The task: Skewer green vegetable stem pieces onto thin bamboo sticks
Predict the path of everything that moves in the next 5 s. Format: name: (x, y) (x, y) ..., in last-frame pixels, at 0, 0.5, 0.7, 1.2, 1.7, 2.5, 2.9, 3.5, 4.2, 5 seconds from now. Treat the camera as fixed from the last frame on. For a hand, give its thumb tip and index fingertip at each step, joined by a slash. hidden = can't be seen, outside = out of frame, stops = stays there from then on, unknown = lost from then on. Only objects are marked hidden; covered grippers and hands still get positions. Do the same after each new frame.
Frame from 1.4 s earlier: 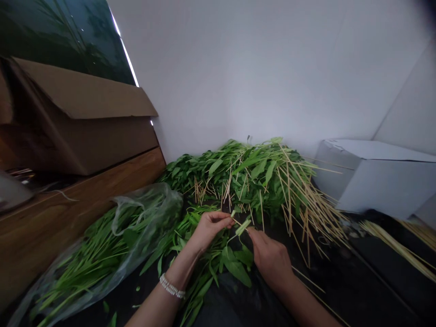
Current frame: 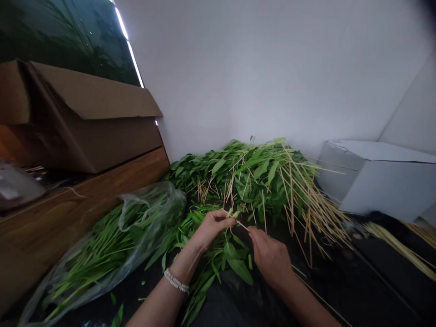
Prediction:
thin bamboo skewer with greens: (243, 226) (243, 228) (243, 229) (253, 220) (249, 222) (244, 221) (244, 221) (244, 223) (243, 226) (242, 229)
leafy green stem piece: (234, 217) (233, 221) (232, 218) (248, 215) (244, 217) (239, 217) (239, 217) (239, 218) (237, 222) (237, 226)
leafy green stem piece: hidden hidden hidden hidden (214, 211) (224, 204) (224, 205) (225, 205) (225, 210) (234, 220)
left hand: (238, 222)/(237, 222) (234, 215)/(236, 217) (239, 222)/(241, 224) (217, 209)/(221, 205) (217, 215)/(218, 211) (225, 206)/(225, 202) (226, 207)/(226, 203) (226, 207)/(226, 205) (225, 212)/(224, 211) (233, 220)/(232, 220)
right hand: (254, 236)/(247, 231) (254, 237)/(246, 232) (254, 237)/(246, 233) (266, 232)/(258, 226) (262, 232)/(254, 228) (258, 233)/(249, 224) (258, 233)/(250, 225) (259, 235)/(249, 226) (259, 239)/(247, 229) (256, 240)/(245, 230)

